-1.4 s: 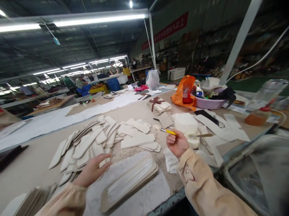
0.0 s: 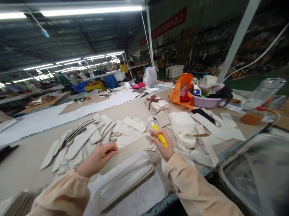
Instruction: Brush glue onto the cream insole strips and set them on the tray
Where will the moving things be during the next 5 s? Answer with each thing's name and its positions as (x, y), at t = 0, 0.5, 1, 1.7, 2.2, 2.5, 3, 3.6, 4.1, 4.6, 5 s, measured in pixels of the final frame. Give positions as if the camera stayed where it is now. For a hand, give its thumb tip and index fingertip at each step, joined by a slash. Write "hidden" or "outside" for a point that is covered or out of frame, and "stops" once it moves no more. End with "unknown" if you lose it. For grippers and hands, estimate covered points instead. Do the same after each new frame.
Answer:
yellow-handled glue brush: (158, 133) (150, 150) (146, 155) (146, 156) (128, 180) (142, 170) (150, 158) (149, 148) (157, 146) (161, 143) (162, 143)
cream insole strip: (129, 151) (124, 172) (125, 178) (125, 180) (124, 182) (122, 182) (124, 179) (124, 181) (146, 185) (153, 187) (154, 190)
beige rounded backing strip: (124, 181) (124, 181) (124, 181) (124, 181) (124, 181) (124, 181) (125, 181) (124, 182) (146, 186) (153, 189) (155, 192)
left hand: (117, 149)/(116, 153) (102, 186)/(104, 180) unknown
right hand: (153, 138)/(157, 135) (142, 154)/(148, 151) (140, 160)/(144, 157) (143, 161)/(144, 159) (126, 194)/(127, 187) (137, 181)/(139, 175) (146, 165)/(148, 161) (140, 157)/(148, 151) (147, 153)/(155, 149) (152, 149)/(159, 144) (153, 148)/(160, 145)

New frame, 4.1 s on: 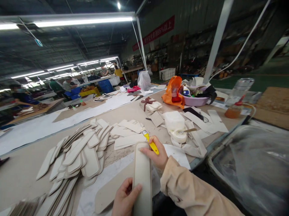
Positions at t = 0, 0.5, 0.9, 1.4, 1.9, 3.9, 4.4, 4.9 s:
yellow-handled glue brush: (151, 143) (155, 140) (155, 140) (154, 141) (154, 142) hidden (147, 174) (162, 169)
cream insole strip: (143, 179) (150, 180) (151, 183) (150, 186) (150, 185) hidden hidden hidden
beige rounded backing strip: (143, 179) (151, 182) (152, 185) (150, 188) (150, 187) hidden hidden hidden
left hand: (141, 185)/(140, 185) (151, 201)/(156, 195) (153, 210)/(156, 200) (153, 212)/(156, 203) (152, 215)/(156, 203) unknown
right hand: (142, 150)/(150, 145) (147, 146)/(153, 142) stops

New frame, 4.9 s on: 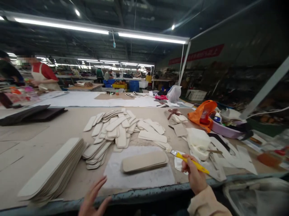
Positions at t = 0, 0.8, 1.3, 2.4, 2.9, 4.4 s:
yellow-handled glue brush: (190, 161) (140, 157) (146, 157) (142, 159) (156, 158) (154, 162)
right hand: (187, 159)/(183, 158) (140, 152)/(137, 157) (147, 152)/(146, 157) (142, 155)/(140, 159) (155, 155)/(155, 158) (152, 162)/(150, 163)

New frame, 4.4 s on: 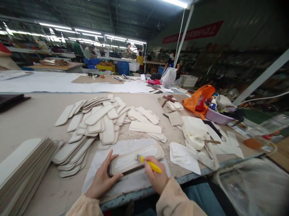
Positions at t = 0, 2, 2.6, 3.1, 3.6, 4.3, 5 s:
yellow-handled glue brush: (149, 163) (190, 133) (186, 133) (185, 134) (185, 133) (178, 141) (162, 144)
cream insole strip: (145, 127) hidden (150, 126) (151, 126) (154, 119) (153, 152) (142, 156)
right hand: (147, 162)/(144, 163) (188, 132)/(183, 130) (184, 132)/(180, 130) (182, 132)/(178, 131) (182, 133)/(179, 130) (169, 142)/(173, 140) (157, 146)/(159, 144)

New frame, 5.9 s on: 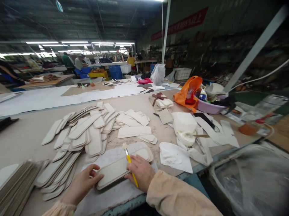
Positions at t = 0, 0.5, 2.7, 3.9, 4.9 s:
yellow-handled glue brush: (131, 166) (149, 155) (163, 143) (162, 145) (155, 159)
cream insole strip: (123, 167) (123, 167) (147, 184) stops
beige rounded backing strip: (123, 169) (123, 168) (147, 186) stops
left hand: (104, 173)/(100, 171) (104, 173)/(99, 170) (150, 211)/(153, 200) outside/(155, 211) (143, 214)/(146, 196)
right hand: (127, 176)/(128, 170) (144, 160)/(144, 156) (155, 146)/(162, 143) (154, 147)/(160, 144) (145, 162)/(152, 157)

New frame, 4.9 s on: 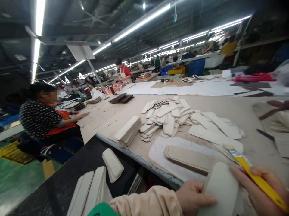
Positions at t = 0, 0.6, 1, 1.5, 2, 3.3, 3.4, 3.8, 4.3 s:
yellow-handled glue brush: (255, 177) (276, 176) (260, 169) (261, 168) (205, 158) (234, 163) (216, 158) (191, 155) (235, 168)
cream insole strip: (219, 195) (164, 127) (161, 112) stops
beige rounded backing strip: (219, 196) (164, 128) (161, 112) stops
left hand: (217, 203)/(219, 199) (173, 122)/(172, 121) (170, 103)/(168, 105) (175, 155)/(176, 140) (173, 158)/(173, 141) (173, 156)/(173, 140) (173, 157)/(173, 142) (173, 157)/(172, 139) (173, 156)/(174, 141)
right hand: (236, 169)/(248, 172) (256, 166)/(270, 174) (246, 161)/(253, 167) (257, 163)/(248, 162) (206, 154)/(200, 156) (229, 156)/(227, 161) (214, 152)/(211, 156) (190, 150)/(188, 154) (231, 161)/(229, 167)

